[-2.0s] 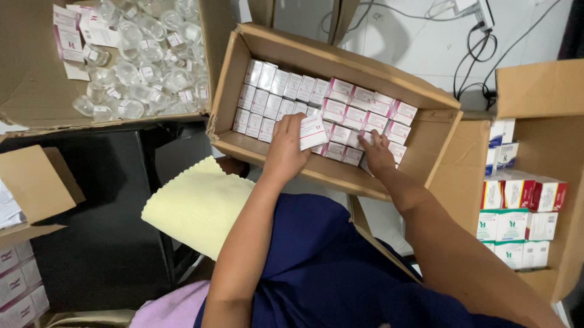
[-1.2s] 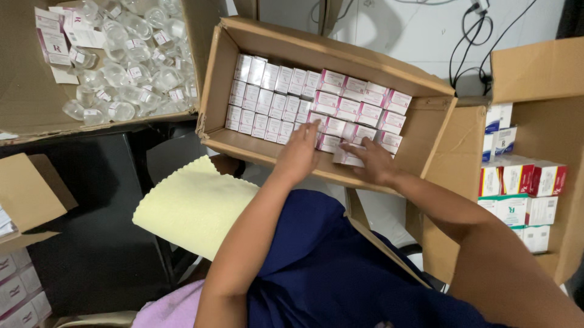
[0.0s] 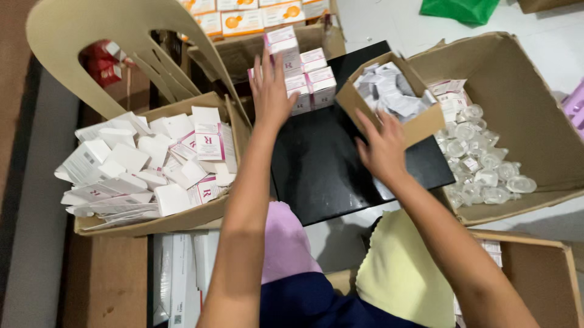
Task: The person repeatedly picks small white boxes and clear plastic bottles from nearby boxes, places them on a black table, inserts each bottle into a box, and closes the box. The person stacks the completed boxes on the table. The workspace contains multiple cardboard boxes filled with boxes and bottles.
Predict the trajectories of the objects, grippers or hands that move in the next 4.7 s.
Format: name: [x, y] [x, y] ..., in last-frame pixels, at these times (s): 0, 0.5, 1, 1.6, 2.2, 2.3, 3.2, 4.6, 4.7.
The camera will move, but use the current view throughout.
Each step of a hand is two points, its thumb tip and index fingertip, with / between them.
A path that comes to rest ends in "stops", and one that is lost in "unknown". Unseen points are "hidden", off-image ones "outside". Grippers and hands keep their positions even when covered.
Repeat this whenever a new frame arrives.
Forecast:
small white and pink box: [283, 48] [287, 56] [312, 51] [559, 228] [512, 242] [491, 246] [472, 267] hidden hidden
small white and pink box: [321, 87] [321, 87] [349, 112] [520, 283] [467, 277] hidden hidden hidden hidden
left hand: [297, 96]/[277, 54] [286, 75]/[273, 43] [306, 73]/[294, 42] [523, 241]/[540, 207] [477, 244]/[504, 225] [470, 245]/[497, 230] [480, 258]/[503, 228] [262, 104]/[258, 91] [259, 99]/[256, 92]
right hand: [360, 142]/[360, 112] [327, 100]/[324, 85] [360, 140]/[370, 109] [506, 291]/[533, 276] [453, 286]/[471, 275] [462, 270]/[494, 258] [451, 287]/[461, 271] [300, 120]/[294, 95] [311, 126]/[308, 97]

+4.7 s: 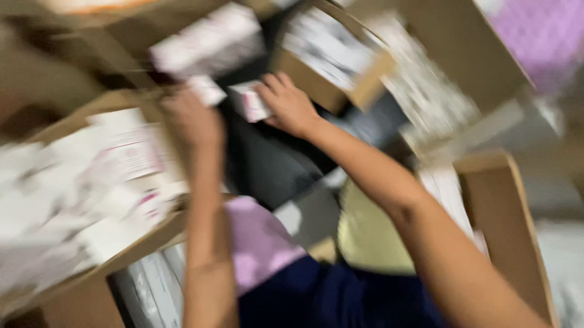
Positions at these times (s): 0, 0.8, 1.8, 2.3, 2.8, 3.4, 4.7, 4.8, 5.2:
small white and pink box: [204, 91] [460, 159] [461, 214] [425, 225] hidden hidden hidden hidden hidden
small white and pink box: [251, 101] [436, 241] hidden hidden hidden hidden hidden hidden hidden
small white and pink box: hidden hidden hidden hidden hidden [191, 72] [486, 151] [492, 174] [479, 196]
small white and pink box: hidden hidden hidden hidden hidden [234, 48] [495, 209] [495, 223] [489, 255]
left hand: [196, 99]/[189, 91] [451, 172]/[461, 140] [443, 216]/[471, 196] [435, 208]/[458, 191] [456, 187]/[475, 162] [209, 91]/[178, 55] [450, 168]/[453, 130] [463, 190]/[465, 161] [449, 204]/[463, 182]
right hand: [271, 120]/[258, 88] [432, 249]/[441, 229] [445, 225]/[469, 205] [411, 242]/[412, 228] [431, 187]/[438, 170] [269, 94]/[251, 56] [475, 223]/[499, 203] [473, 235]/[494, 218] [481, 268]/[479, 258]

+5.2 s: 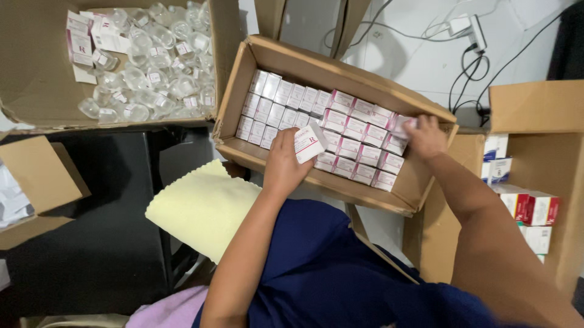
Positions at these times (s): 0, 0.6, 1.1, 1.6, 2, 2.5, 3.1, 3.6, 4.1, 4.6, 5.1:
small white and pink box: [309, 143] [324, 150] [396, 120] [396, 118] stops
small white and pink box: [404, 127] [427, 122] stops
small white and pink box: outside outside outside outside outside outside [359, 102] [362, 99] [370, 105] stops
left hand: [310, 155]/[298, 128] [318, 166]/[322, 132] [314, 152]/[314, 122] [231, 167]/[195, 148] outside [30, 294]/outside [311, 129]/[289, 90] [294, 129]/[280, 108] [300, 133]/[288, 111] [297, 131]/[283, 109] [302, 131]/[291, 108]
right hand: [412, 137]/[404, 129] [325, 170]/[325, 134] [401, 134]/[397, 115] [291, 149]/[282, 133] [114, 279]/[69, 294] [139, 240]/[93, 248] [357, 116]/[355, 88] [364, 116]/[358, 105] [322, 116]/[318, 105] [332, 117]/[325, 104] [333, 124]/[323, 110]

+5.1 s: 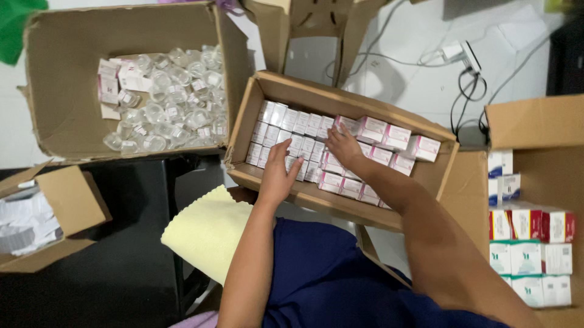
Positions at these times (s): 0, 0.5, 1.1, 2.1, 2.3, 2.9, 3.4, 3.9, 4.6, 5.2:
small white and pink box: [425, 149] [409, 151] hidden hidden hidden hidden hidden hidden hidden hidden
flattened white and pink carton: hidden hidden hidden [150, 71] [150, 71] [150, 71] [128, 67] [64, 102] outside [54, 94]
flattened white and pink carton: hidden hidden hidden [114, 83] [114, 83] [114, 83] [114, 83] [114, 83] [126, 68] [63, 71]
left hand: [301, 158]/[290, 138] [298, 161]/[286, 142] [202, 176]/[180, 158] [96, 179]/[78, 174] [96, 132]/[83, 127] [52, 90]/[49, 87] [47, 87]/[50, 85] [55, 101]/[65, 103] [16, 118]/[25, 118] [68, 91]/[69, 91]
right hand: [336, 148]/[326, 136] [414, 152]/[416, 137] [223, 176]/[214, 166] [129, 155]/[122, 144] [154, 111]/[152, 102] [153, 83]/[153, 81] [140, 75]/[137, 69] [115, 85]/[123, 79] [136, 76]/[136, 75] [94, 74]/[85, 59]

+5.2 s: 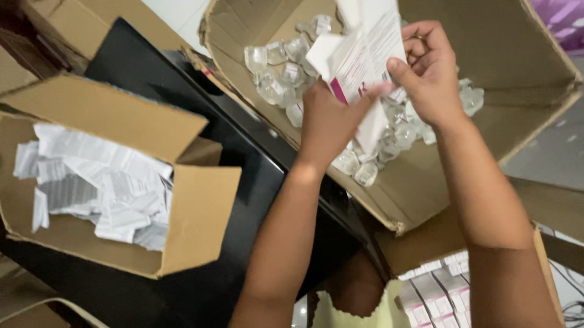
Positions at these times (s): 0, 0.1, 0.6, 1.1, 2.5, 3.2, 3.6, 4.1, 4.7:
small cardboard box of leaflets: [105, 187] [105, 187] [105, 187] [124, 194] outside stops
flattened white and pink carton: [354, 68] [354, 54] [351, 182] [146, 315] [122, 294] [176, 265] [175, 283] [167, 313] [167, 313]
flattened white and pink carton: [381, 41] [388, 38] [403, 126] [146, 264] [129, 232] [180, 205] [204, 261] [190, 260] [190, 260]
left hand: [374, 83]/[361, 69] [369, 76]/[358, 67] [330, 196]/[303, 171] [144, 282]/[109, 282] [127, 259]/[107, 247] [188, 218]/[159, 214] [123, 312]/[64, 326] outside [385, 196]/[379, 171]
right hand: [388, 60]/[403, 36] [399, 72]/[413, 48] [401, 164]/[417, 144] [182, 216]/[168, 200] outside [191, 237]/[180, 213] [196, 236]/[186, 217] [202, 237]/[192, 220] [414, 123]/[427, 108]

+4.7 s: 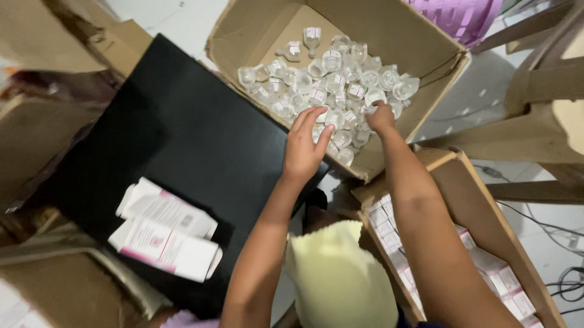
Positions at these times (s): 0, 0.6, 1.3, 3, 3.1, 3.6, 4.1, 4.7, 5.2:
clear plastic bottle: [374, 98] [354, 96] [298, 68] [183, 189] [177, 187] [193, 173] [213, 182] [232, 204] [225, 194]
clear plastic bottle: hidden hidden [324, 100] [209, 185] stops
folded paper leaflet: hidden hidden hidden hidden outside [235, 132] [233, 171] [250, 191] [222, 171]
left hand: [331, 127]/[325, 109] [332, 123]/[325, 108] [311, 121]/[276, 90] outside outside [225, 182]/[178, 175] [225, 190]/[197, 172] [249, 209]/[216, 196] [224, 206]/[203, 196]
right hand: [366, 116]/[375, 103] [350, 105]/[353, 104] [313, 80]/[309, 63] [177, 198]/[169, 186] [165, 195]/[158, 185] [236, 140]/[233, 142] [240, 163]/[247, 158] [255, 180]/[246, 170] [250, 186]/[242, 153]

